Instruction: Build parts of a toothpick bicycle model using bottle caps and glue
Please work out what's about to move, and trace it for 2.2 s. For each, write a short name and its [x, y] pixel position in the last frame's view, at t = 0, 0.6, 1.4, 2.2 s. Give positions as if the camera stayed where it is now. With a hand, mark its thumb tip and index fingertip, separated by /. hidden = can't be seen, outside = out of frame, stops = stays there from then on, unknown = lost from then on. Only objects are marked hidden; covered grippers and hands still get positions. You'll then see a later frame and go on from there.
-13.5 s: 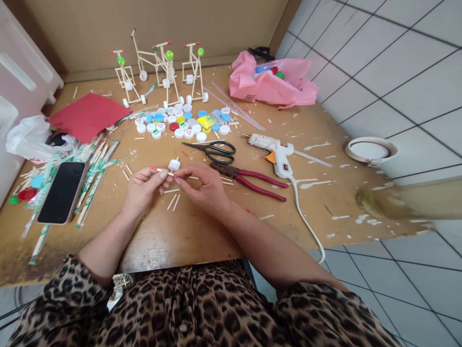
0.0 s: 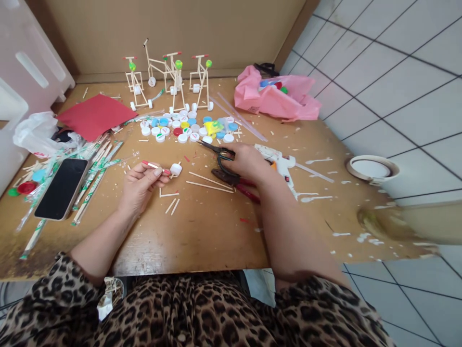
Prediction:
short wooden stick with red paper ends: [155, 168] [158, 170] [175, 170] [172, 176]
left hand: [167, 168]/[158, 168] [169, 169]/[163, 172] [154, 156]/[161, 170] [174, 172]/[164, 182]
right hand: [224, 160]/[214, 151] [186, 168]/[185, 167] [184, 171]/[184, 175] [180, 178]/[180, 167]

